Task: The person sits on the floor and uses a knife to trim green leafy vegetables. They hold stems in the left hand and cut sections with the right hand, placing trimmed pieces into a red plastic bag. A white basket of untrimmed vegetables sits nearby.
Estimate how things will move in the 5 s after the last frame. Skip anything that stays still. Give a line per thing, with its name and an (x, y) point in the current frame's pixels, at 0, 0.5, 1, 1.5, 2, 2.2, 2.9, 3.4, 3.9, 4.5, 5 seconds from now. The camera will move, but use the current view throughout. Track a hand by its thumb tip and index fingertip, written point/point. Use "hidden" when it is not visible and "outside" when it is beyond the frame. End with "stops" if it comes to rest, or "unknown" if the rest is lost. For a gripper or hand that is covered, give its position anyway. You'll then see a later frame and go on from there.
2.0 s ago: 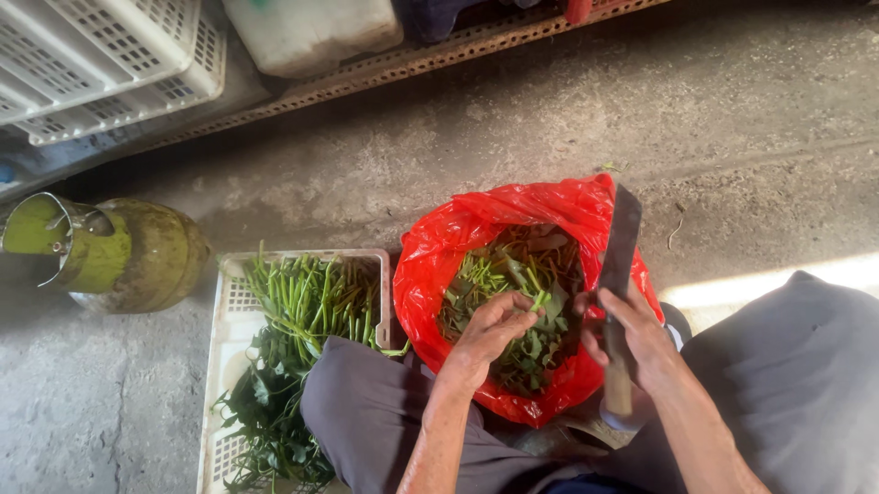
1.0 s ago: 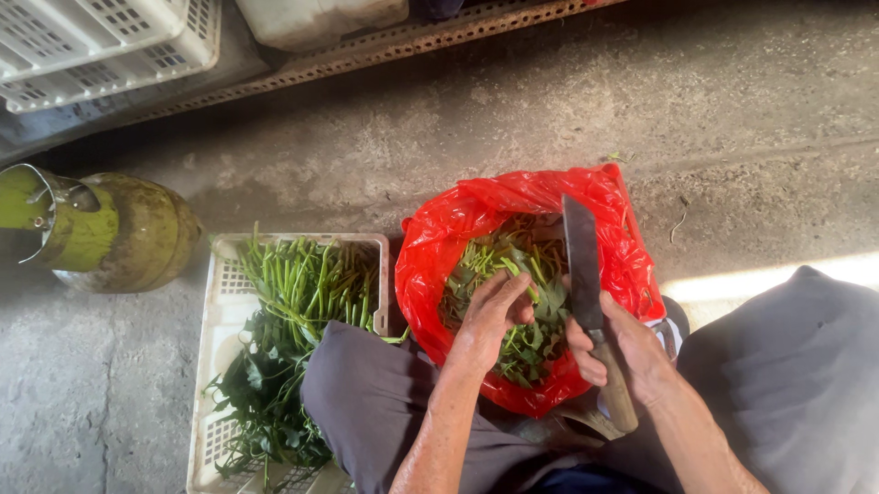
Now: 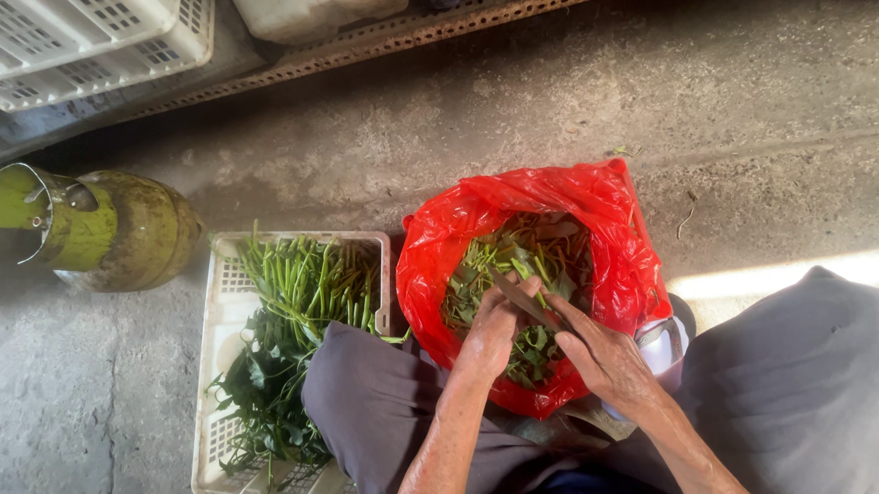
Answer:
knife with wooden handle: (544, 317) (547, 321) (548, 317) (546, 311) (546, 313) (547, 314) (553, 301) (558, 306) (553, 301) stops
green vegetable stem: (532, 284) (531, 285) (532, 284) (531, 282) (530, 278) (531, 278) (528, 279) (535, 281) (536, 278) (547, 269) (546, 271)
left hand: (532, 279)/(538, 297) (532, 280)/(539, 289) (532, 281)/(536, 298) (530, 276)/(537, 294) (534, 275)/(538, 294) (533, 276)/(537, 294) (532, 278)/(541, 292) (535, 276)/(542, 291) (533, 279)/(543, 288) (549, 284)/(551, 296) (546, 280)/(556, 292)
right hand: (562, 337)/(557, 295) (568, 340)/(555, 301) (567, 337)/(557, 300) (562, 332)/(558, 292) (563, 333)/(557, 293) (565, 333)/(558, 294) (563, 319)/(554, 292) (568, 329)/(562, 295) (560, 319)/(553, 293) (575, 315)/(571, 295) (572, 324)/(575, 288)

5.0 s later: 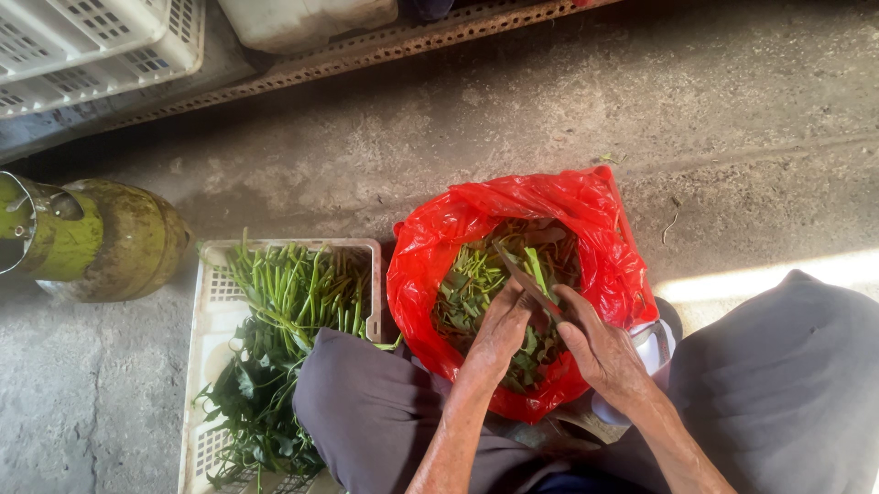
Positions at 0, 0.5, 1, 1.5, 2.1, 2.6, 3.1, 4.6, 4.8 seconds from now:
knife with wooden handle: (544, 301) (532, 296) (535, 294) (546, 296) (543, 302) (563, 292) (520, 343) (573, 282) (572, 286)
left hand: (537, 282)/(546, 294) (527, 280)/(530, 266) (528, 295)/(535, 291) (537, 308)/(535, 309) (530, 322)/(521, 330) (514, 316)/(503, 325) (467, 277)/(473, 274) (481, 278)/(485, 280) (498, 307)/(503, 286)
right hand: (562, 324)/(565, 290) (548, 318)/(548, 285) (546, 307)/(540, 285) (559, 303)/(535, 290) (555, 307)/(534, 307) (567, 297)/(573, 268) (532, 356)/(524, 332) (590, 307)/(593, 286) (590, 307)/(591, 287)

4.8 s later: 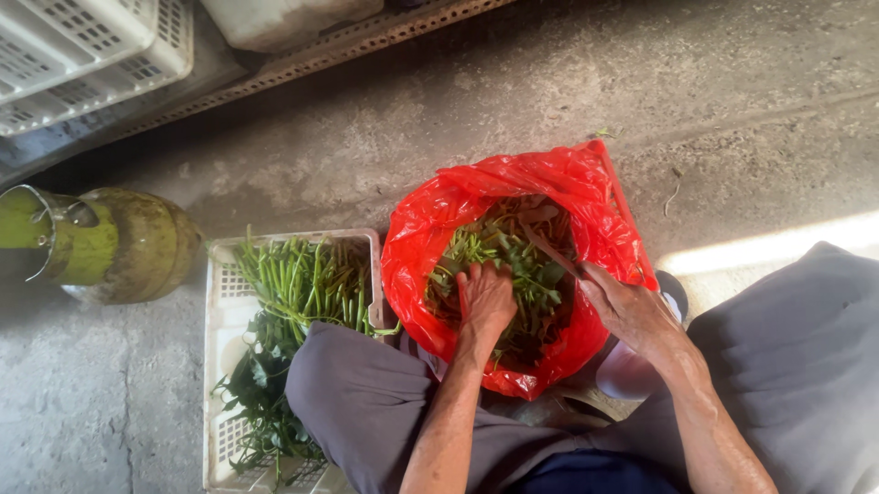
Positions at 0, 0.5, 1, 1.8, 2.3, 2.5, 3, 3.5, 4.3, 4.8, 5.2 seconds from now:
knife with wooden handle: (570, 268) (568, 266) (535, 300) (533, 298) (537, 286) (535, 283) (537, 286) (552, 270) (572, 277) (565, 275) (524, 278)
green vegetable stem: hidden (512, 263) (502, 262) (516, 272) (524, 268) (530, 269) (531, 272) (533, 311) hidden hidden hidden
left hand: (499, 292)/(503, 271) (516, 275)/(517, 273) (498, 258)/(510, 262) (514, 268)/(520, 280) (520, 262)/(529, 286) (519, 266)/(537, 286) (525, 270)/(532, 284) (524, 302)/(523, 313) (505, 293)/(503, 289) (505, 284)/(505, 297) (514, 280)/(515, 289)
right hand: (588, 288)/(590, 268) (580, 279)/(575, 256) (554, 323)/(546, 286) (549, 316)/(545, 278) (556, 310)/(554, 275) (554, 309)/(554, 273) (550, 302)/(547, 267) (558, 277)/(559, 248) (584, 294)/(587, 274) (579, 294)/(571, 273) (545, 303)/(530, 275)

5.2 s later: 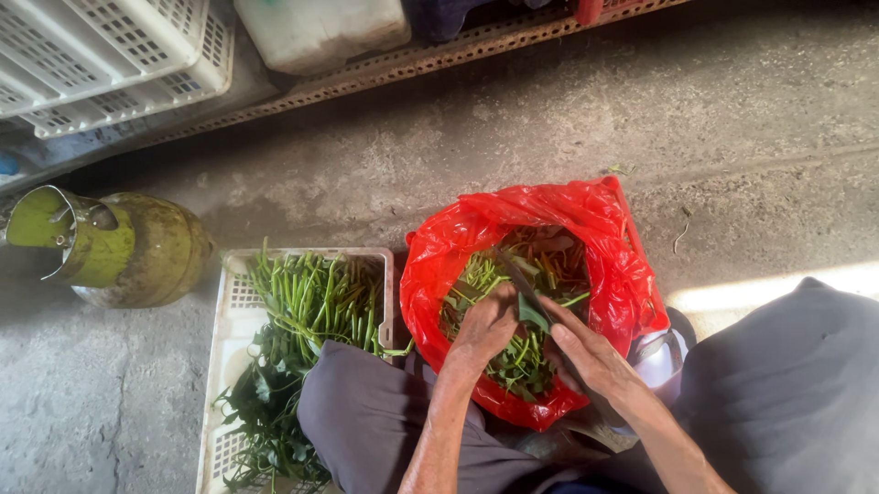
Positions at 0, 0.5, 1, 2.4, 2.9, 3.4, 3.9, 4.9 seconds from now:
knife with wooden handle: (536, 302) (590, 289) (537, 310) (533, 306) (536, 295) (535, 291) (527, 292) (527, 294)
green vegetable stem: hidden (511, 286) (510, 282) (526, 291) (534, 288) (531, 283) (520, 280) (524, 285)
left hand: (525, 303)/(525, 313) (507, 288)/(507, 296) (502, 281)/(505, 287) (514, 289)/(528, 291) (524, 282)/(536, 287) (524, 281)/(538, 287) (515, 290)/(520, 281) (521, 294)/(532, 281)
right hand: (557, 328)/(541, 299) (587, 304)/(592, 271) (554, 338)/(543, 305) (551, 328)/(545, 294) (557, 323)/(553, 290) (554, 317)/(552, 282) (541, 313)/(543, 279) (541, 313)/(538, 280)

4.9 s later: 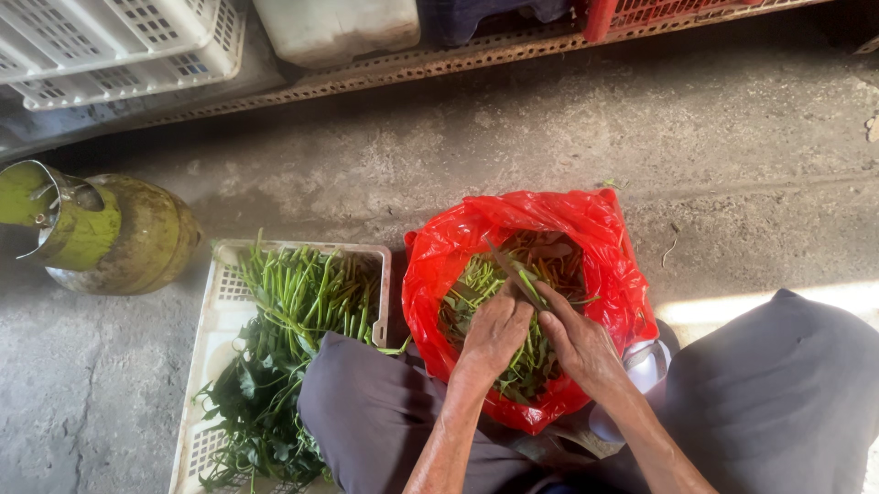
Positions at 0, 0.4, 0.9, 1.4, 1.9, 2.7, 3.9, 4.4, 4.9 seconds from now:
knife with wooden handle: (530, 295) (562, 298) (573, 304) (586, 292) (584, 307) (582, 306) (539, 329) (542, 324) (543, 318)
green vegetable stem: hidden hidden hidden hidden hidden hidden (514, 289) (541, 310) (542, 302)
left hand: (528, 294)/(537, 282) (518, 318)/(514, 324) (525, 325)/(514, 331) (520, 314)/(515, 318) (485, 284)/(484, 278) (510, 318)/(513, 313) (510, 285)/(513, 295) (530, 303)/(541, 310) (538, 299)/(535, 304)
right hand: (545, 314)/(541, 282) (553, 300)/(553, 265) (593, 327)/(596, 312) (605, 316)/(606, 300) (604, 335)/(603, 312) (598, 326)/(598, 308) (560, 353)/(555, 317) (564, 346)/(560, 312) (566, 341)/(565, 307)

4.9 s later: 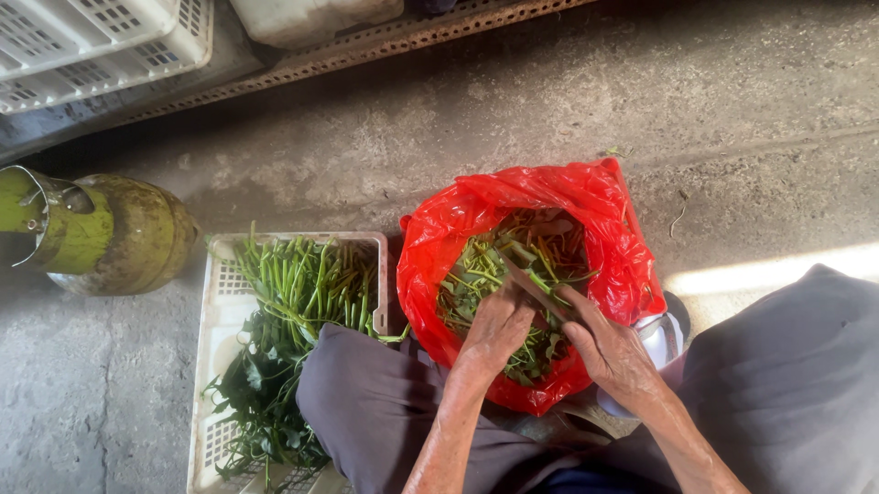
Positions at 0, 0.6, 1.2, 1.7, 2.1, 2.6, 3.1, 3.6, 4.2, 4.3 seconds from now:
knife with wooden handle: (544, 301) (546, 297) (548, 283) (541, 333) (588, 276) (589, 275) (597, 270) (596, 280) (585, 292) (593, 282)
left hand: (537, 282)/(535, 286) (537, 294)/(549, 265) (553, 306)/(556, 298) (472, 286)/(466, 295) (465, 283)/(463, 289) (498, 318)/(505, 305) (497, 314)/(502, 309) (485, 276)/(486, 270) (488, 285)/(495, 282) (498, 269)/(510, 269)
right hand: (568, 324)/(567, 287) (562, 318)/(564, 282) (558, 300)/(555, 272) (564, 350)/(553, 323) (607, 306)/(603, 293) (610, 305)/(603, 286) (615, 296)/(608, 286) (607, 295)/(598, 275) (601, 305)/(585, 282) (608, 300)/(594, 278)

